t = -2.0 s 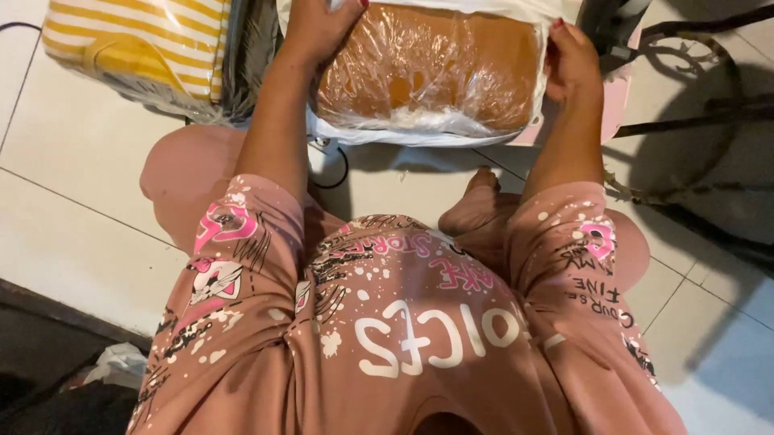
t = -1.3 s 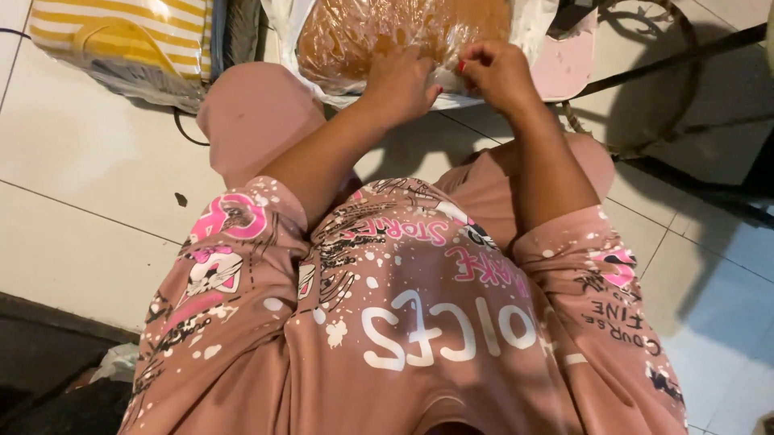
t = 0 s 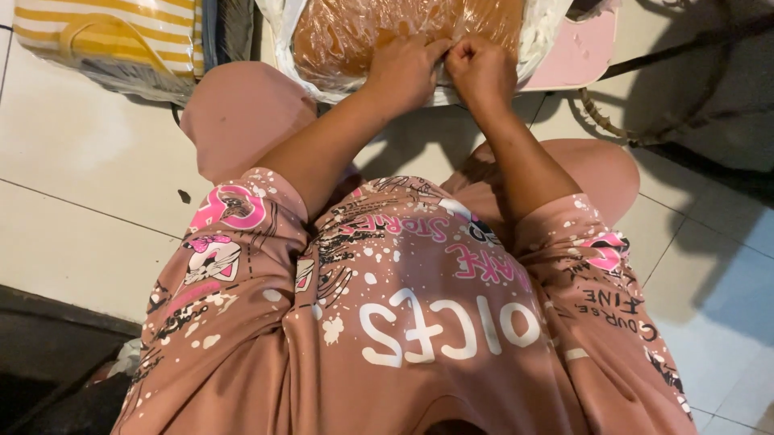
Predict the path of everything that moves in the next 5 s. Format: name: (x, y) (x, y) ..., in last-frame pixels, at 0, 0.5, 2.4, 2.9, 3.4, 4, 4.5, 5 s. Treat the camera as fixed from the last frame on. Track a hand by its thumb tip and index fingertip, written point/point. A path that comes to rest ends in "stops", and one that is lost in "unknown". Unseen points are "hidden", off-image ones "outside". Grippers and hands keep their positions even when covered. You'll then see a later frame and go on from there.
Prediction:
plastic-wrapped clothing bundle in a white bag: (409, 36) (408, 41) (412, 48) (408, 47) (412, 47) (413, 60) (427, 62) (431, 58)
right hand: (457, 54)/(457, 64) (457, 58)/(457, 61) (475, 26)/(486, 27) (472, 36)/(476, 36) (465, 111)/(467, 108) (470, 124)/(471, 119) (448, 102)/(446, 89) (415, 88)/(413, 79)

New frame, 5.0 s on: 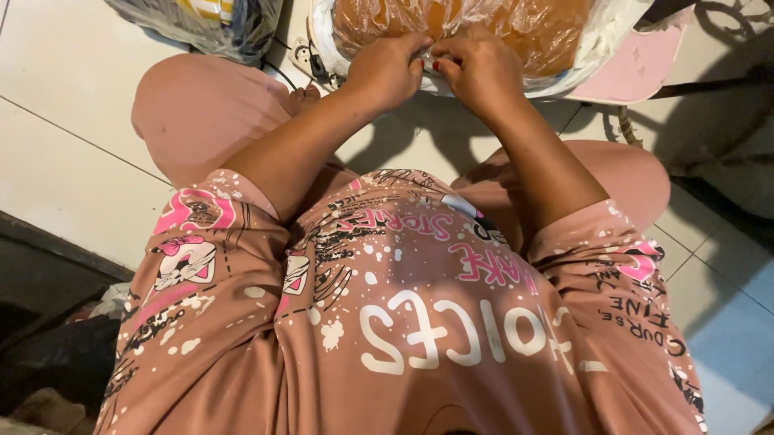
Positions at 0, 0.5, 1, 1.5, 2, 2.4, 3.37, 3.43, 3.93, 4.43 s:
plastic-wrapped clothing bundle in a white bag: (463, 31) (460, 34) (449, 36) (441, 26) (441, 23) (446, 24) (454, 18) (455, 19) (458, 16) (465, 20)
left hand: (412, 64)/(427, 41) (427, 45)/(428, 48) (477, 43)/(499, 14) (479, 31)/(499, 2) (479, 38)/(481, 29) (478, 44)/(481, 22) (453, 25)/outside (449, 30)/outside (429, 1)/outside outside
right hand: (442, 62)/(441, 52) (490, 94)/(493, 55) (504, 83)/(506, 79) (498, 59)/(505, 54) (512, 30)/(512, 24) (513, 10)/(517, 8) (458, 14)/outside (457, 16)/outside (490, 7)/outside outside

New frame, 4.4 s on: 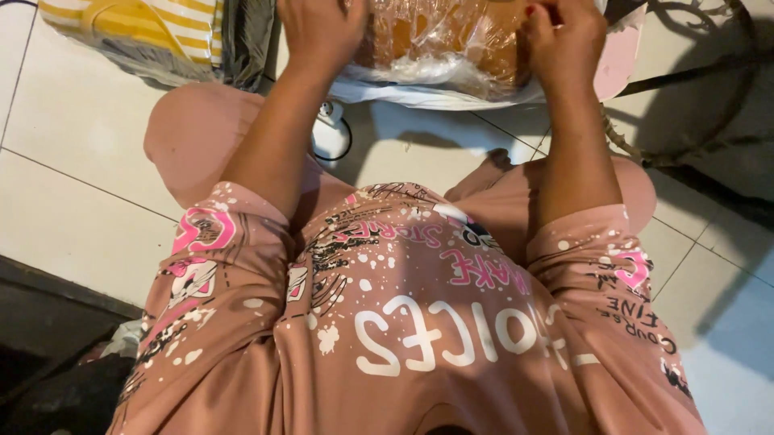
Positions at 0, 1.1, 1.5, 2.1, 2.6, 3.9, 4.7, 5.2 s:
plastic-wrapped clothing bundle in a white bag: (445, 42) (437, 55) (450, 48) (438, 39) (447, 43) outside (448, 10) (442, 4)
left hand: outside/(343, 1) (340, 56)/(317, 27) (336, 73)/(309, 3) (338, 37)/(323, 22) (406, 90)/(413, 71) (433, 39)/(439, 43) (385, 45)/(393, 43) (376, 39)/(377, 29)
right hand: (537, 12)/(537, 3) (496, 82)/(512, 47) (535, 97)/(561, 67) (529, 52)/outside (495, 58)/(498, 55) (475, 60)/(480, 57) (573, 23)/(499, 8) (510, 21)/(509, 16)

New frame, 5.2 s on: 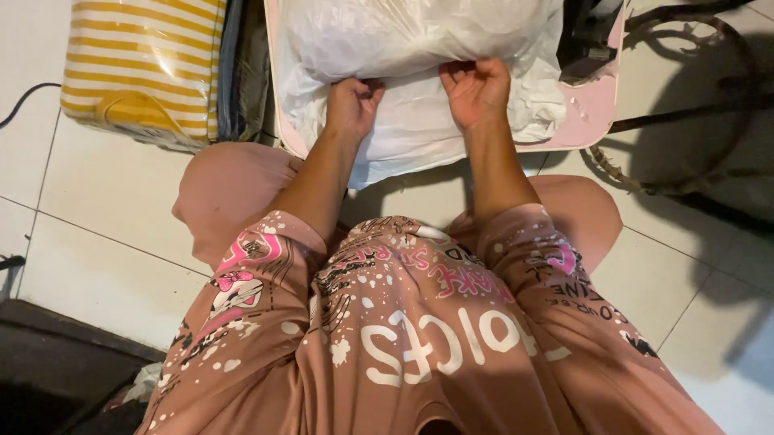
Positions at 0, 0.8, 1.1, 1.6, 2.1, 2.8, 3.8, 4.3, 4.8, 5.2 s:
plastic-wrapped clothing bundle in a white bag: (417, 54) (411, 55) (411, 60) (412, 63) (410, 87) (410, 88) (413, 75) (411, 69) (414, 69) (407, 66)
left hand: (362, 89)/(362, 80) (350, 82)/(342, 74) (346, 74)/(356, 67) (306, 94)/(287, 85) (297, 129)/(269, 94) (398, 119)/(398, 113) (410, 134)/(410, 110) (399, 118)/(384, 83) (399, 127)/(394, 85) (404, 118)/(390, 82)
right hand: (479, 63)/(478, 59) (464, 79)/(462, 70) (462, 85)/(457, 86) (507, 103)/(547, 72) (525, 137)/(554, 91) (452, 89)/(446, 89) (438, 100)/(454, 89) (441, 89)/(442, 68) (439, 98)/(445, 83) (446, 104)/(452, 75)

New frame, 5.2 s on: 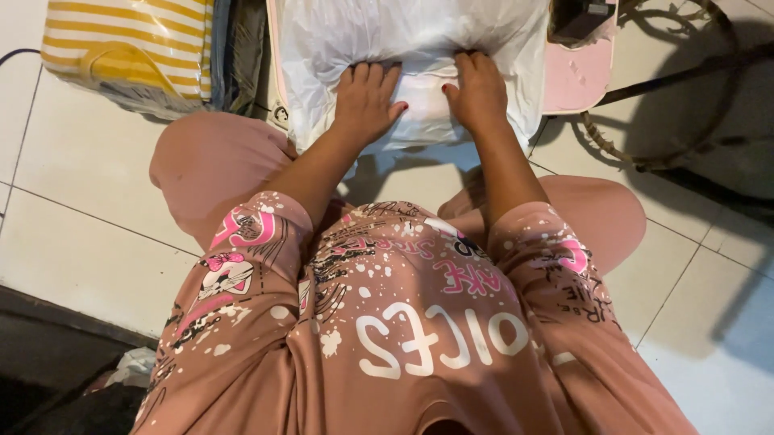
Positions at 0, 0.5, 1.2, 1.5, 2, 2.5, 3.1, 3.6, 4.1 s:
plastic-wrapped clothing bundle in a white bag: (411, 46) (403, 50) (402, 44) (391, 41) (399, 45) (396, 48) (408, 36) stops
left hand: (406, 102)/(393, 62) (403, 98)/(393, 56) (416, 119)/(427, 93) (397, 90)/(392, 69) (392, 103)/(394, 73) (343, 97)/(336, 67) (410, 102)/(396, 82) (395, 68)/(399, 83) (399, 92)/(402, 63)
right hand: (449, 88)/(457, 58) (514, 108)/(527, 112) (433, 72)/(422, 60) (432, 74)/(431, 66) (418, 87)/(420, 72) (416, 93)/(413, 75) (416, 92)/(405, 67) (414, 107)/(401, 93) (414, 72)/(420, 59)

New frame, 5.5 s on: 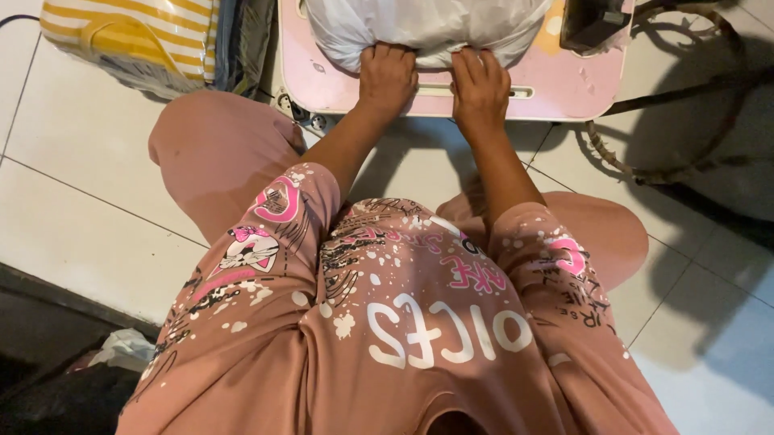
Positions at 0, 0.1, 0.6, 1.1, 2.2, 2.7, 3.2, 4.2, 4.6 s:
plastic-wrapped clothing bundle in a white bag: (426, 27) (427, 23) (432, 22) (434, 13) (440, 34) (422, 47) (414, 47) (440, 31) (446, 34)
left hand: (413, 64)/(409, 58) (415, 64)/(409, 59) (393, 89)/(398, 63) (395, 52)/(388, 50) outside/(398, 5) unknown
right hand: (454, 79)/(455, 51) (452, 79)/(453, 54) (464, 59)/(467, 62) (467, 69)/(472, 57) (572, 9)/outside outside outside outside outside

